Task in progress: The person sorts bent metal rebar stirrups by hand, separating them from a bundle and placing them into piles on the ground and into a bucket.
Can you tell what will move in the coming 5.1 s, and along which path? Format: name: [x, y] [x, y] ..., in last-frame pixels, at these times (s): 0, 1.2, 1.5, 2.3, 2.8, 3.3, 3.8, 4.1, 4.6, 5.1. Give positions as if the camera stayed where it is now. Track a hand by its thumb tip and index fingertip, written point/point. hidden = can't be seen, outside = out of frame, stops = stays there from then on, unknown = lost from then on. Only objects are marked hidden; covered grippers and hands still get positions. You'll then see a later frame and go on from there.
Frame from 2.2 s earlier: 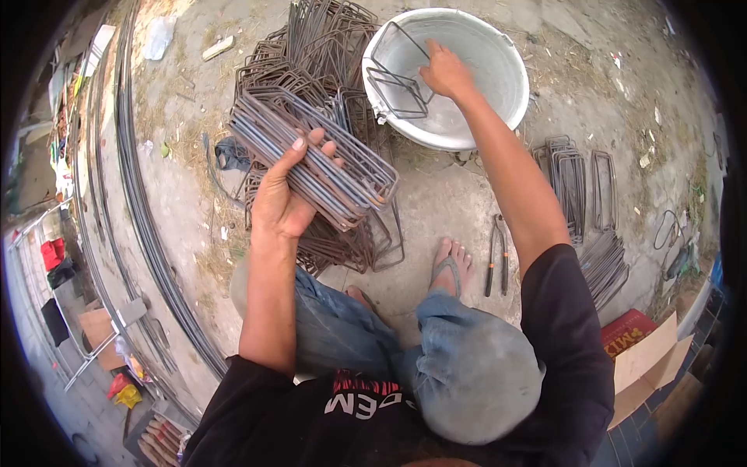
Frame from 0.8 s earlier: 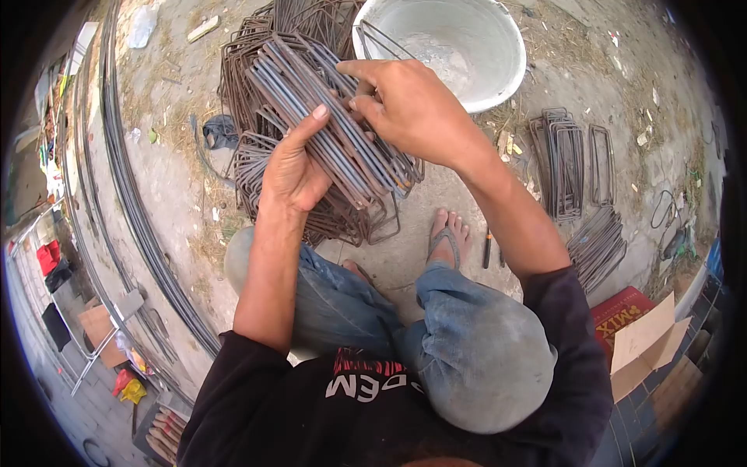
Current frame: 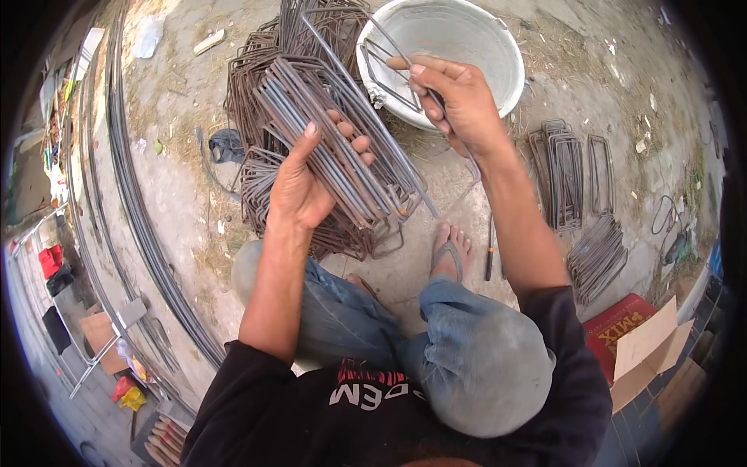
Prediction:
bundle of rebar stirrups: [336, 141] [272, 148] [277, 160] [281, 145] [284, 144] [364, 156] [365, 156] [361, 159] [359, 152] [330, 146]
rectangular rebar stirrup: [394, 107] [373, 126] [361, 125] hidden hidden hidden hidden hidden hidden hidden
rusty rebar stirrup: hidden hidden hidden [329, 88] [420, 100] [381, 149] [394, 145] [392, 150] [379, 150] hidden
left hand: [308, 127]/[336, 115] [221, 138]/[244, 106] [224, 144]/[247, 112] [260, 143]/[285, 111] [268, 141]/[290, 114] [350, 183]/[385, 152] [382, 170]/[384, 153] [379, 176]/[382, 159] [359, 165]/[362, 148] [298, 160]/[323, 131]
right hand: [414, 69]/[395, 64] [404, 162]/[401, 159] [391, 157]/[396, 155] [388, 139]/[387, 134] [509, 127]/[507, 117] [382, 101]/[382, 87] [407, 87]/[411, 78] [380, 127]/[386, 136] [383, 157]/[390, 137] [422, 58]/[424, 58]

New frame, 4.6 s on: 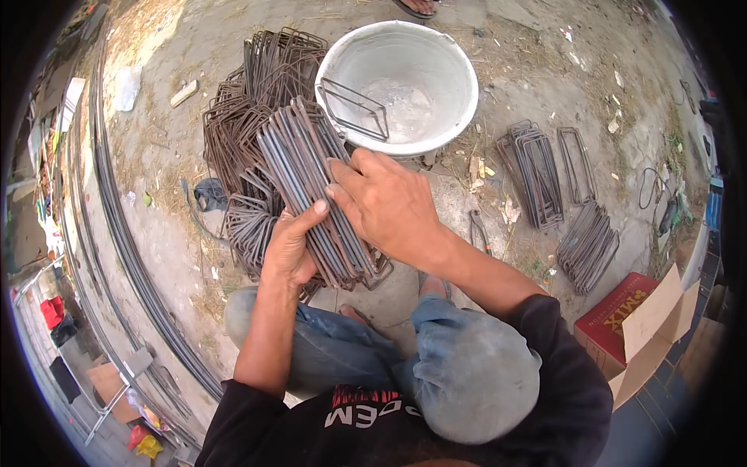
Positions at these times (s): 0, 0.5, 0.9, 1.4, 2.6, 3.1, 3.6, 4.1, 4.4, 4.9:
bundle of rebar stirrups: [320, 190] [291, 189] [279, 194] [287, 196] [292, 186] [303, 179] [399, 209] [371, 232] [364, 240] [374, 247]
grey rebar stirrup: [353, 107] [353, 107] [353, 107] [353, 107] [415, 33] [388, 92] [467, 189] [469, 221] [545, 222] [443, 231]
left hand: [322, 203]/[326, 185] [264, 206]/[285, 177] [293, 188]/[303, 175] [280, 184]/[304, 167] [286, 186]/[298, 157] [279, 182]/[307, 147] [418, 220]/[453, 187] [392, 242]/[435, 216] [386, 247]/[430, 220] [386, 247]/[424, 222]
right hand: [339, 193]/[343, 173] [372, 89]/[375, 89] [314, 209]/[324, 194] [329, 221]/[339, 210] [416, 41]/[409, 47] [388, 104]/[385, 91] [464, 180]/[466, 143] [479, 226]/[487, 185] [611, 248]/[615, 227] [454, 304]/[452, 269]

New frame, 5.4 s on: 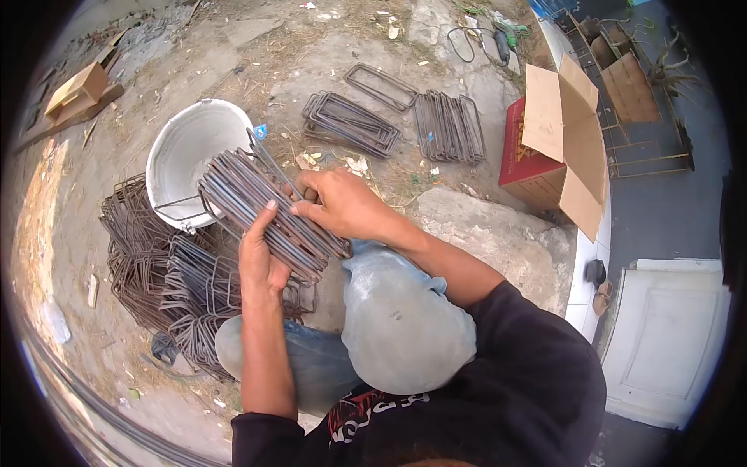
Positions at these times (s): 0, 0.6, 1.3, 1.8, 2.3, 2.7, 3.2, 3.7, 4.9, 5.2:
bundle of rebar stirrups: [271, 212] [291, 195] [249, 193] [224, 193] [222, 185] [222, 185] [221, 190] [221, 189] [214, 204] [206, 208]
grey rebar stirrup: [298, 193] [330, 169] [363, 80] [382, 65] [369, 75] [363, 78] [358, 81] [366, 80] hidden hidden
rectangular rebar stirrup: hidden hidden hidden hidden hidden hidden hidden hidden [303, 92] [389, 61]
left hand: [270, 205]/[284, 193] [302, 188]/[304, 182] [251, 202]/[262, 187] [219, 201]/[225, 186] [218, 193]/[225, 180] [218, 193]/[226, 181] [219, 195]/[227, 184] [220, 194]/[228, 183] [215, 202]/[217, 192] [199, 208]/[199, 198]
right hand: [298, 208]/[303, 195] [333, 183]/[332, 186] [391, 81]/[393, 92] [390, 69]/[394, 69] [373, 90]/[382, 85] [365, 96]/[373, 90] [363, 93]/[373, 91] [370, 95]/[380, 92] [330, 84]/[331, 96] [384, 69]/[390, 70]

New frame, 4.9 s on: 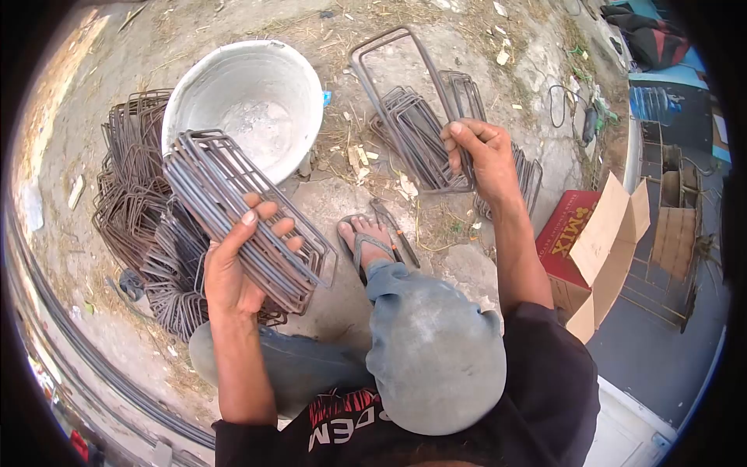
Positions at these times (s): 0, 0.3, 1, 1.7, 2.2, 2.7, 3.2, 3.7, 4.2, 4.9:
bundle of rebar stirrups: [245, 217] [233, 218] [240, 216] [266, 209] [273, 206] [273, 208] [263, 204] [263, 207] [250, 217] [248, 221]
rectangular rebar stirrup: [413, 111] [497, 98] [441, 118] hidden hidden hidden hidden hidden hidden hidden
rectangular rebar stirrup: hidden hidden [237, 225] [279, 207] [294, 205] [367, 147] [471, 106] [454, 115] hidden hidden
rectangular rebar stirrup: hidden hidden hidden hidden hidden hidden hidden [273, 195] [502, 81] [454, 117]
left hand: [248, 219]/[253, 199] [223, 217]/[225, 197] [254, 205]/[270, 188] [285, 199]/[295, 183] [289, 201]/[298, 188] [290, 199]/[298, 185] [276, 194]/[285, 182] [280, 197]/[284, 180] [258, 197]/[266, 179] [245, 198]/[271, 180]
right hand: [453, 125]/[445, 137] [489, 105]/[493, 108] [274, 217]/[273, 209] [302, 213]/[303, 216] [305, 211]/[305, 214] [388, 149]/[382, 162] [472, 111]/[479, 116] [299, 220]/[298, 219] [506, 100]/[504, 104] [355, 153]/[353, 148]

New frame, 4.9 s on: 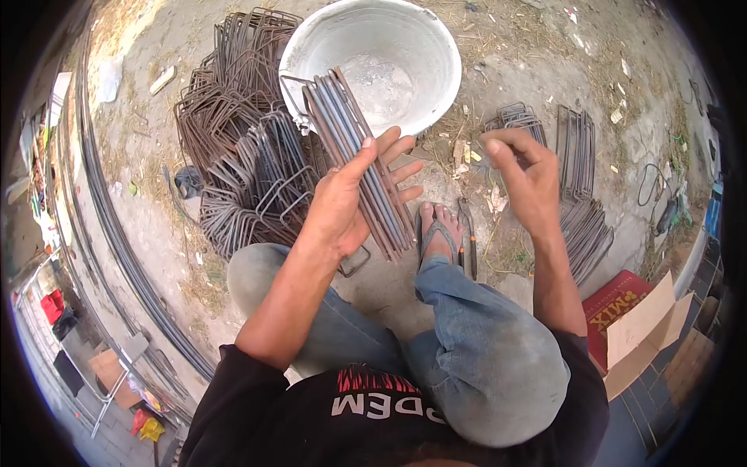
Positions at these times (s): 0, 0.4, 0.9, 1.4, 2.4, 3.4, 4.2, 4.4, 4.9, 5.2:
bundle of rebar stirrups: [358, 163] [366, 161] [367, 167] [364, 155] [368, 159] [385, 155] [374, 160] [375, 155] [388, 161] [383, 160]
rectangular rebar stirrup: hidden [388, 163] [565, 136] [587, 149] [590, 156] hidden hidden hidden hidden hidden
rectangular rebar stirrup: hidden hidden hidden hidden [413, 147] [648, 151] [595, 154] hidden hidden hidden
rectangular rebar stirrup: hidden hidden hidden hidden hidden hidden hidden [393, 156] [480, 142] [635, 144]
left hand: [370, 139]/[394, 136] [387, 147]/[410, 143] [388, 139]/[414, 140] [341, 113]/[409, 134] [381, 134]/[415, 138] [400, 133]/[420, 141] [382, 134]/[414, 143] [387, 137]/[414, 143] [402, 139]/[427, 146] [393, 133]/[424, 139]
right hand: [490, 145]/[485, 140] [404, 195]/[404, 193] [579, 153]/[570, 166] [584, 156]/[588, 160] [424, 180]/[421, 183] [647, 161]/[645, 162] [518, 136]/[513, 132] [409, 191]/[409, 191] [507, 167]/[499, 173] [632, 156]/[631, 158]

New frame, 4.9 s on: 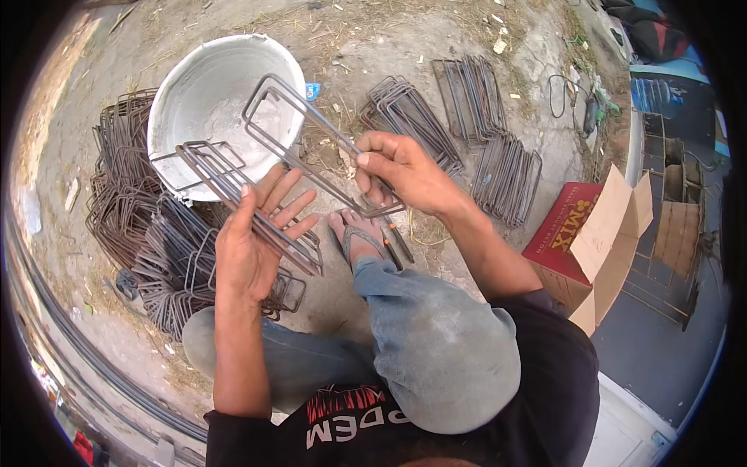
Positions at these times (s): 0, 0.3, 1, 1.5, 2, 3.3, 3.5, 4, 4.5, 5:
bundle of rebar stirrups: [249, 207] [242, 208] [254, 204] [253, 215] [239, 214] [203, 184] [210, 174] [214, 181] [208, 184] [205, 189]
rectangular rebar stirrup: [323, 146] [522, 63] [495, 90] hidden hidden hidden hidden hidden hidden hidden
rectangular rebar stirrup: hidden hidden hidden [265, 204] [498, 70] [490, 87] [489, 87] [481, 84] [474, 81] [478, 76]
left hand: [247, 183]/[283, 172] [236, 182]/[277, 168] [247, 181]/[283, 168] [264, 189]/[295, 176] [237, 184]/[276, 172] [190, 156]/[225, 145] [199, 143]/[232, 134] [196, 151]/[236, 141] [197, 155]/[242, 146] [188, 165]/[233, 153]
right hand: [367, 154]/[363, 164] [521, 76]/[522, 79] [434, 97]/[430, 93] [298, 216]/[297, 221] [531, 86]/[524, 89] [482, 87]/[493, 96] [470, 80]/[491, 94] [446, 88]/[477, 93] [435, 111]/[477, 75] [446, 92]/[475, 71]

